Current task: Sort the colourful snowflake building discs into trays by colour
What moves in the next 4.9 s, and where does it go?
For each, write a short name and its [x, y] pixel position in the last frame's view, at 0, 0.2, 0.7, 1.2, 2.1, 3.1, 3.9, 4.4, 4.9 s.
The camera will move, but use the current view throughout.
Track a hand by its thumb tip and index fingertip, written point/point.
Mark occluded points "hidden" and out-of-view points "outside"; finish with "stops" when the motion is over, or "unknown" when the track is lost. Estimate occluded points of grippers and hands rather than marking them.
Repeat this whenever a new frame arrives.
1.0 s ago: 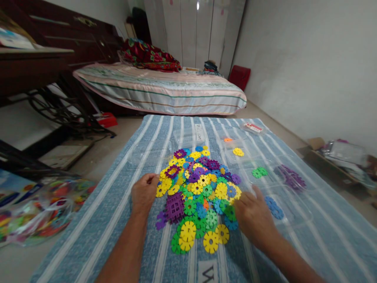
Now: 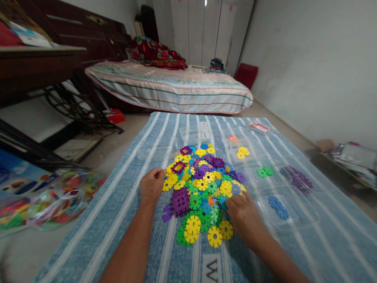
green snowflake disc: [227, 207] [228, 207] [259, 171] [267, 171] [267, 171] hidden hidden hidden hidden
light blue snowflake disc: hidden hidden [232, 216] [225, 208] [268, 198] [222, 161] [195, 139] [204, 143] [205, 141]
right hand: [229, 207]/[227, 209] [232, 207]/[228, 212] [259, 178]/[254, 176] [223, 209]/[224, 207] [274, 202]/[271, 202] [224, 154]/[226, 162] [203, 143]/[200, 141] [211, 144]/[209, 146] [212, 142]/[209, 142]

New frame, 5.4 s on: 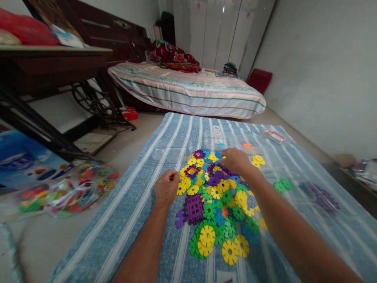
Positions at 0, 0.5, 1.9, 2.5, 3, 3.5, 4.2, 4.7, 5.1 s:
yellow snowflake disc: [242, 199] [241, 198] [261, 163] hidden hidden hidden hidden hidden hidden
yellow snowflake disc: hidden hidden [243, 201] [242, 200] [265, 160] hidden hidden hidden hidden
yellow snowflake disc: hidden hidden hidden hidden [245, 201] [243, 200] [263, 160] hidden hidden
right hand: [224, 160]/[224, 159] [243, 203]/[241, 197] [256, 180]/[253, 180] [241, 205]/[242, 198] [251, 190]/[249, 193] [244, 210]/[241, 209] [267, 198]/[261, 199] [234, 228]/[234, 216] [233, 229]/[232, 222]

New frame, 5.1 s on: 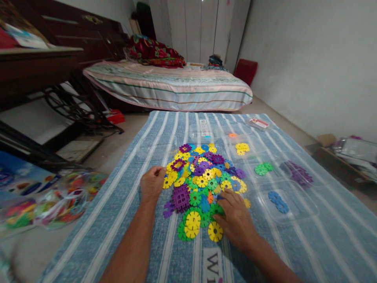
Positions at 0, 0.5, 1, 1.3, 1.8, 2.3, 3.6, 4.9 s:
green snowflake disc: [217, 210] [260, 168] [261, 168] hidden hidden hidden hidden hidden
yellow snowflake disc: [226, 225] [226, 225] [226, 224] [225, 226] [247, 155] [242, 149] hidden hidden
right hand: [218, 214]/[216, 208] [255, 173]/[254, 171] [227, 225]/[221, 212] [228, 224]/[224, 220] [249, 162]/[249, 160] [228, 208]/[226, 211] [237, 177]/[236, 169] [246, 211]/[235, 198]

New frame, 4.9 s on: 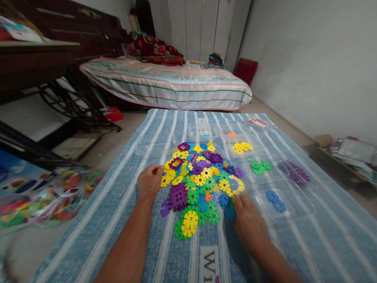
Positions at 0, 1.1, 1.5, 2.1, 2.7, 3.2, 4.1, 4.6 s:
small amber snowflake disc: hidden [241, 217] [240, 216] [255, 150] stops
green snowflake disc: [233, 206] [233, 206] [233, 206] [233, 206] [233, 208] [232, 210] [257, 168] hidden
right hand: [243, 210]/[233, 197] [248, 221]/[238, 210] [249, 227]/[239, 223] [259, 157]/[257, 153] [235, 212]/[233, 206] [237, 210]/[231, 208] [225, 210]/[224, 201] [229, 208]/[227, 211]

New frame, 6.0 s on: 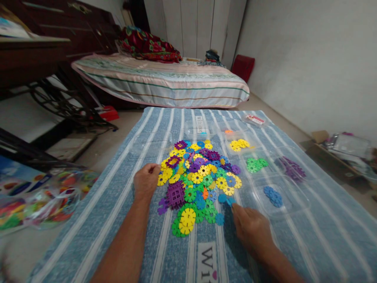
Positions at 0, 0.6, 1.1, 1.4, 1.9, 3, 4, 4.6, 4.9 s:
light blue snowflake disc: [230, 201] [224, 191] [197, 133] [197, 133] hidden hidden hidden hidden hidden
light blue snowflake disc: [222, 199] [222, 199] [222, 199] [222, 199] [225, 202] [209, 123] [199, 133] hidden hidden
light blue snowflake disc: [220, 219] [220, 219] [220, 219] [220, 219] [220, 219] [220, 219] [220, 220] [202, 133] [202, 133]
right hand: [237, 211]/[233, 210] [224, 192]/[226, 202] [210, 136]/[212, 138] [229, 197]/[229, 201] [232, 203]/[230, 204] [210, 125]/[213, 122] [224, 224]/[221, 223] [213, 138]/[213, 137] [207, 173]/[208, 177]

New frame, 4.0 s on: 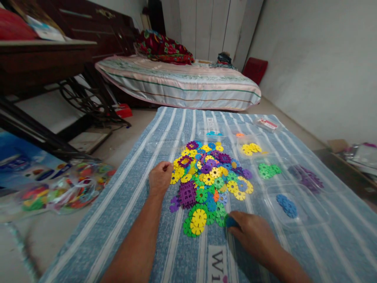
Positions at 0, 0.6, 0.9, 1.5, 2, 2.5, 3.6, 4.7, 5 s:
light blue snowflake disc: [230, 222] [216, 134] [216, 134] hidden hidden hidden hidden hidden hidden
yellow snowflake disc: [200, 218] [200, 218] [200, 218] [200, 218] [200, 218] [199, 220] [237, 180] [252, 149] [252, 149]
yellow snowflake disc: [197, 227] [197, 227] [197, 227] [197, 227] [197, 227] [197, 227] [197, 227] [206, 231] [225, 189]
right hand: [235, 227]/[231, 226] [228, 139]/[228, 138] [220, 174]/[220, 178] [217, 208]/[219, 213] [219, 137]/[220, 141] [200, 227]/[199, 217] [235, 181]/[233, 181] [211, 231]/[211, 234] [231, 186]/[232, 193]

